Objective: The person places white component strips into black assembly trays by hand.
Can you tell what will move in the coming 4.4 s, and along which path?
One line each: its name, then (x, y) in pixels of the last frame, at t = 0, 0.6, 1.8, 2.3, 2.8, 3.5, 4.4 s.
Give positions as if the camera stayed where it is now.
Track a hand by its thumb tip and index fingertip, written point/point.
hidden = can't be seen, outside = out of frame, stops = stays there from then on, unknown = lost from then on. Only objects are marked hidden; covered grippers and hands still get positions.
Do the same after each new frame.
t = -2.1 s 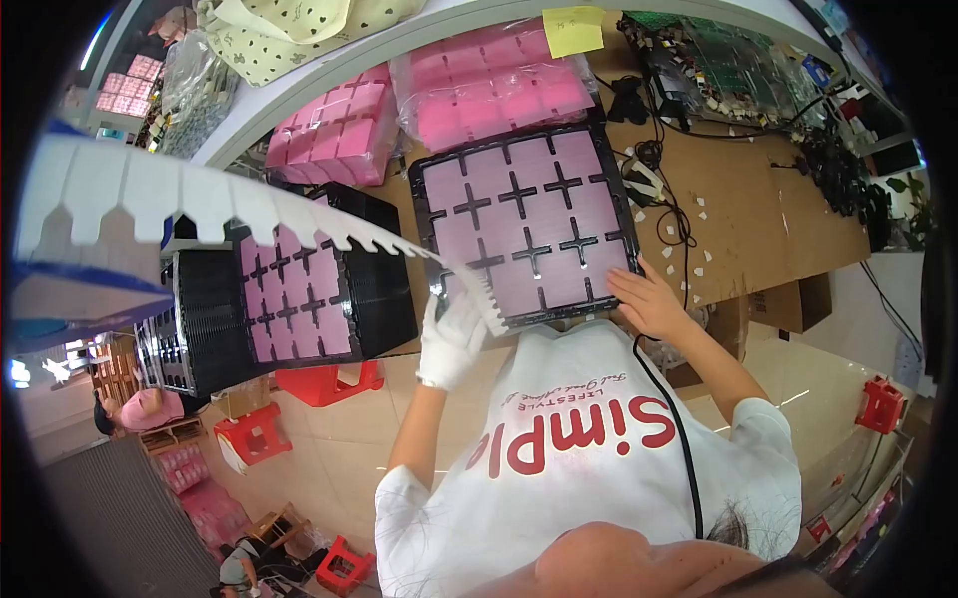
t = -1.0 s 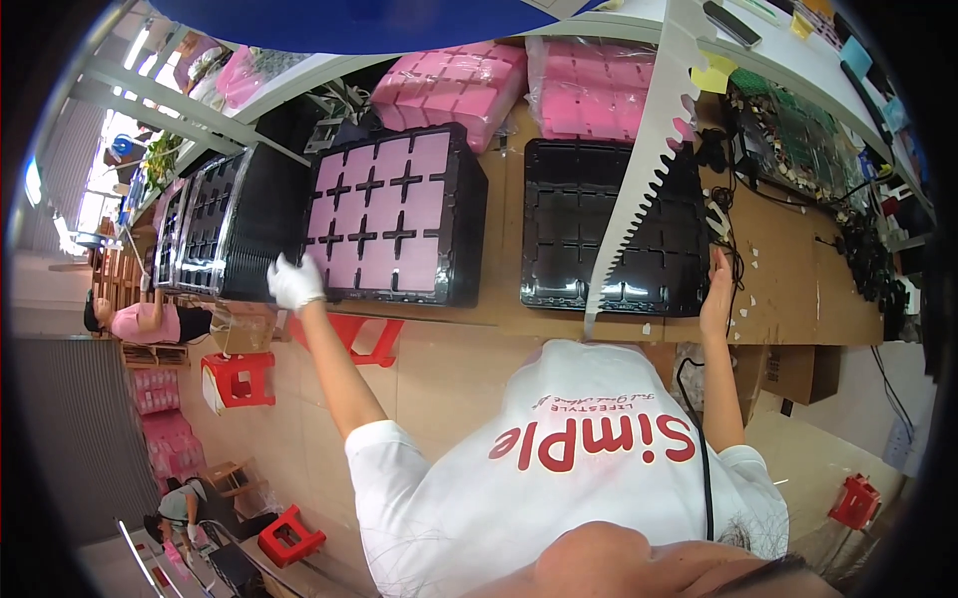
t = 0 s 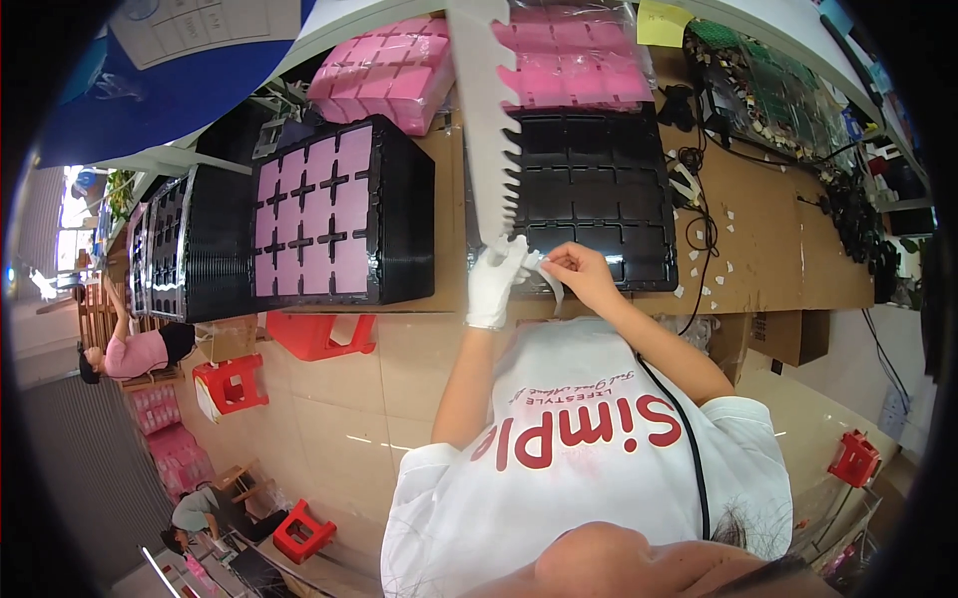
white toothed component strip: (491, 149) (492, 143) (504, 151) (485, 155) (485, 155) (522, 150) (361, 192)
left hand: (516, 245)/(516, 244) (471, 234)/(472, 234) (469, 260)/(467, 258) (466, 262)/(471, 274) (458, 264)/(460, 281) (509, 245)/(510, 236) (533, 220)/(532, 227)
right hand: (544, 265)/(546, 260) (504, 255)/(507, 248) (499, 228)/(495, 229) (496, 278)/(496, 272) (503, 251)/(505, 245) (528, 251)/(529, 249) (627, 143)/(634, 141)

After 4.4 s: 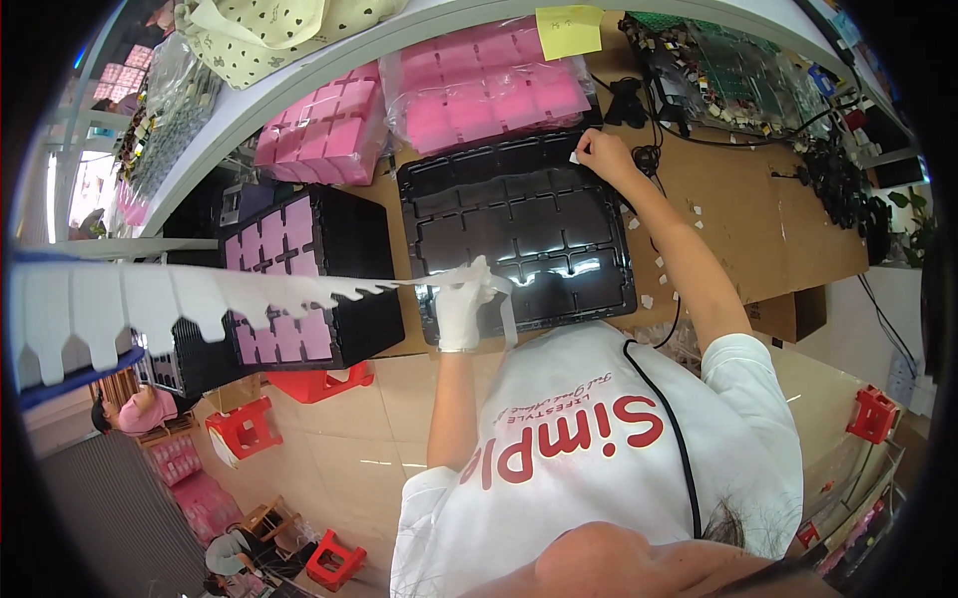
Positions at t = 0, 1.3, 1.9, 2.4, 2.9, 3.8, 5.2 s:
pink foam sheet: hidden hidden hidden hidden (496, 105) (485, 160) (513, 234)
white toothed component strip: (292, 292) (328, 302) (296, 347) (264, 379) (269, 440) (378, 299) (378, 299)
left hand: (479, 262)/(481, 267) (506, 291)/(500, 292) (482, 299)/(478, 300) (441, 369)/(434, 369) (438, 376)/(435, 379) (388, 184)/(423, 183) (437, 333)/(439, 315)
right hand: (575, 155)/(583, 150) (596, 283)/(600, 278) (602, 289)/(607, 286) (701, 337)/(704, 338) (589, 145)/(591, 135) (540, 177)/(543, 165) (607, 260)/(619, 243)

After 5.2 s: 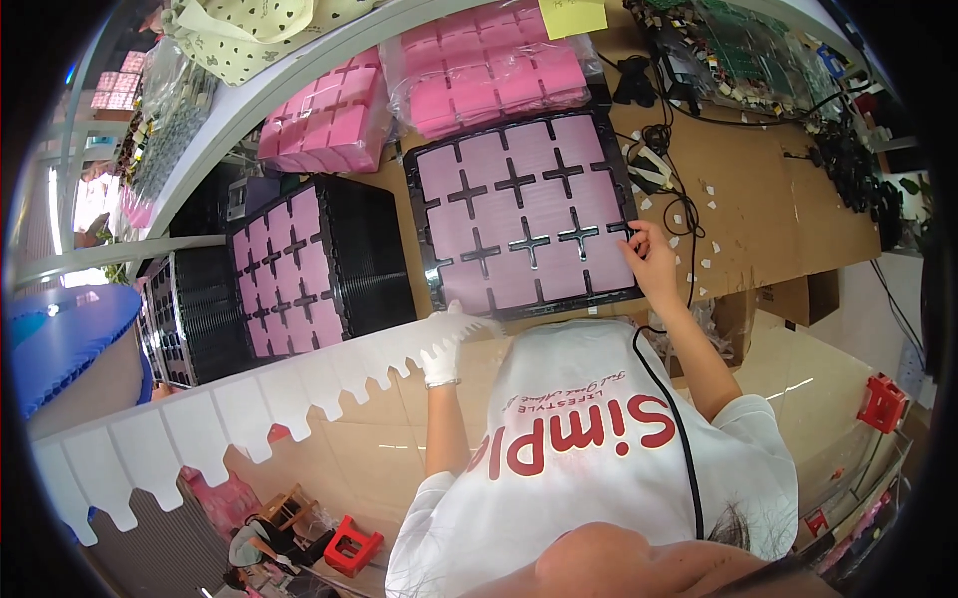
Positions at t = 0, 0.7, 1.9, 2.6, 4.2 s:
black plastic tray: (524, 217) (524, 217) (435, 233) (286, 281) (286, 281)
pink foam sheet: (524, 217) (525, 216) (444, 220) (286, 281) (286, 281)
white toothed component strip: (307, 383) (307, 383) (307, 383) (307, 383) (360, 222)
left hand: (450, 318)/(452, 300) (464, 188)/(447, 167) (346, 303)/(334, 297) (361, 315)/(333, 301) (440, 273)/(448, 279)
right hand: (620, 242)/(631, 224) (575, 159)/(572, 133) (665, 229)/(668, 202) (641, 237)/(636, 216) (489, 298)/(490, 291)

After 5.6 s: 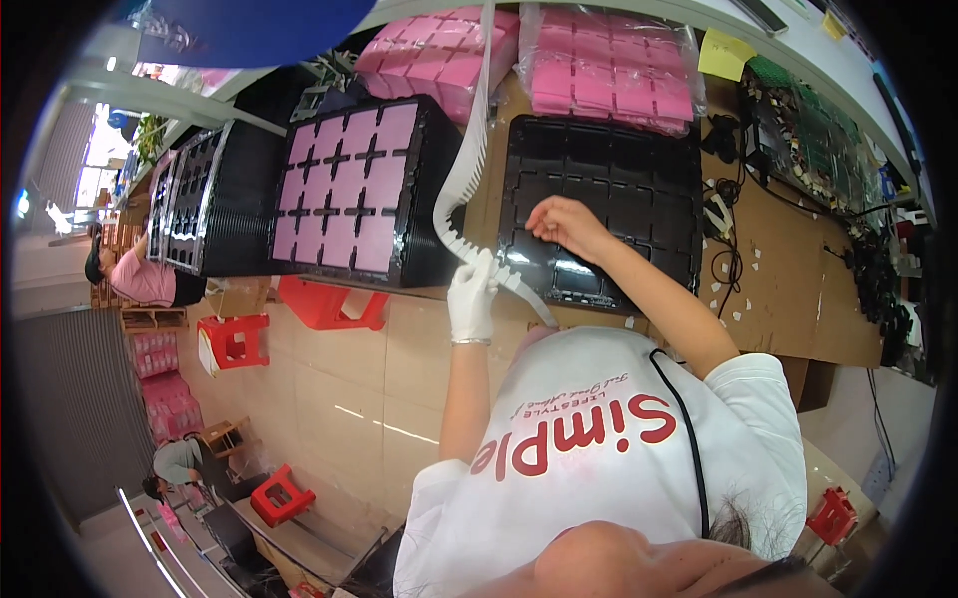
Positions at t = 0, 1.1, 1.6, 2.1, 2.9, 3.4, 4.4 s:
white toothed component strip: (463, 172) (444, 193) (478, 196) (492, 177) (456, 102) (430, 119) (507, 127)
left hand: (485, 252)/(487, 263) (485, 262)/(491, 272) (493, 262)/(497, 273) (516, 257)/(515, 256) (531, 230)/(535, 246) (530, 235)/(530, 244) (581, 255)/(578, 261)
right hand: (539, 212)/(533, 214) (524, 266)/(529, 259) (531, 255)/(538, 250) (540, 266)/(538, 264) (668, 164)/(672, 163) (669, 160)/(676, 158) (631, 281)/(635, 278)

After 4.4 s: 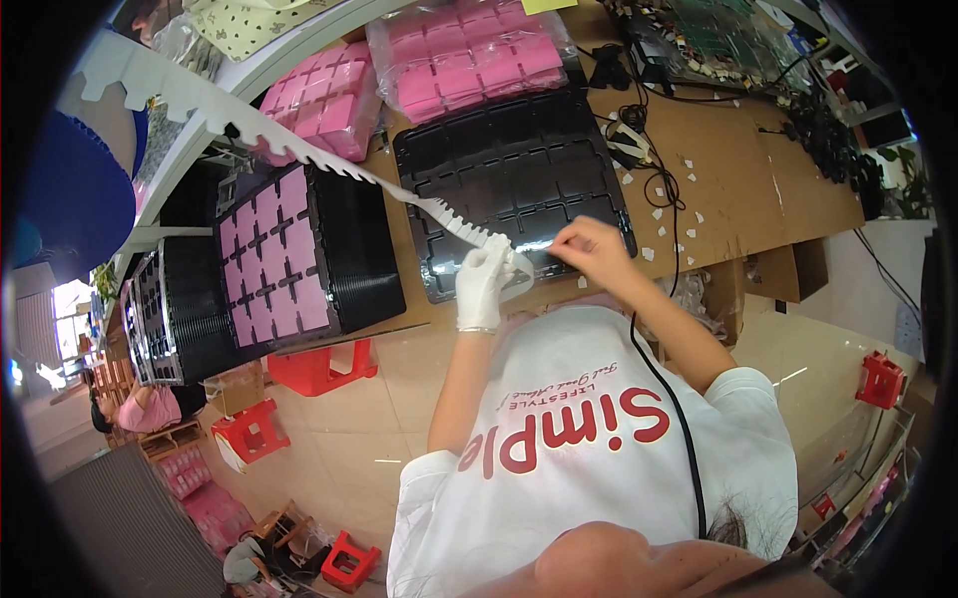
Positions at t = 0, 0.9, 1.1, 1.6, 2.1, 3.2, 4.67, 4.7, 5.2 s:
pink foam sheet: hidden hidden hidden hidden (469, 65) (465, 84) (513, 192) stops
white toothed component strip: (344, 167) (357, 171) (365, 185) (342, 178) (247, 287) (371, 198) stops
left hand: (500, 240)/(502, 247) (493, 252)/(492, 256) (476, 285)/(473, 285) (448, 322)/(441, 328) (455, 333)/(441, 337) (378, 121)/(415, 109) (405, 206)/(391, 201) (413, 191)/(404, 187) (448, 209)/(437, 187)
right hand: (558, 246)/(561, 241) (623, 231)/(625, 227) (698, 263)/(704, 259) (733, 227)/(733, 230) (514, 81)/(510, 75) (513, 71)/(518, 57) (607, 148)/(609, 135) (595, 140)/(595, 125) (582, 162)/(578, 149)

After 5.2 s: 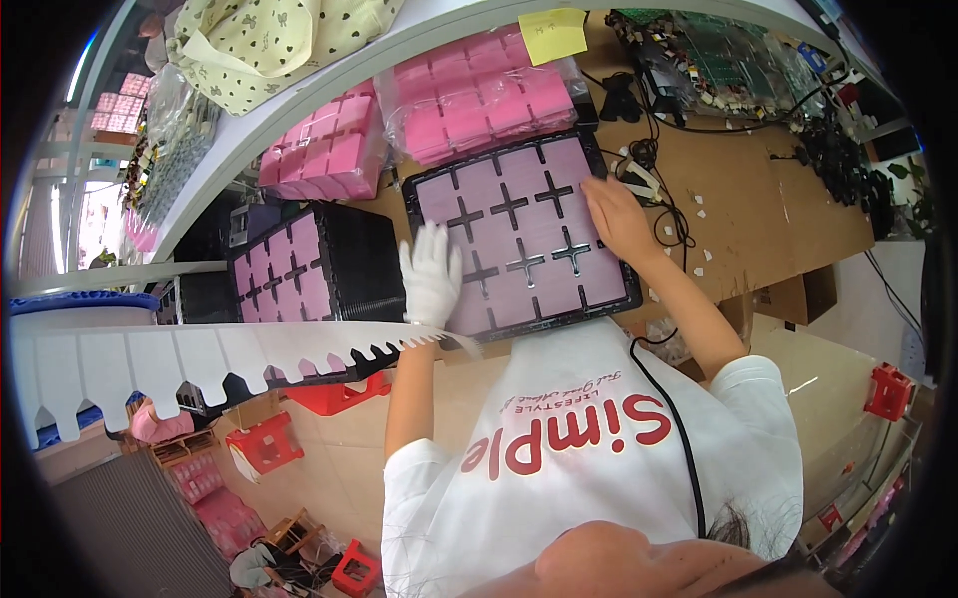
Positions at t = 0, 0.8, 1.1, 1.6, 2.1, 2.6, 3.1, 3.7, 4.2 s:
black plastic tray: (521, 236) (500, 248) (315, 280) (281, 314) stops
pink foam sheet: (521, 236) (501, 244) (318, 276) (281, 314) stops
white toothed component strip: (284, 351) (284, 351) (284, 351) (284, 351) (284, 351) (370, 292) (356, 297) (342, 263) (339, 257)
left hand: (457, 254)/(447, 231) (408, 309)/(391, 299) (255, 347)/(254, 346) (371, 324)/(338, 297) (355, 310)/(325, 291) (471, 327)/(451, 314) (459, 310)/(464, 308) (439, 295)/(446, 300) (441, 300)/(445, 303)
right hand: (591, 207)/(587, 193) (640, 245)/(651, 221) (643, 256)/(643, 228) (618, 265)/(620, 238) (566, 266)/(555, 242) (513, 293)/(503, 279) (488, 330)/(489, 326) (440, 204)/(442, 201) (441, 186)/(445, 179)

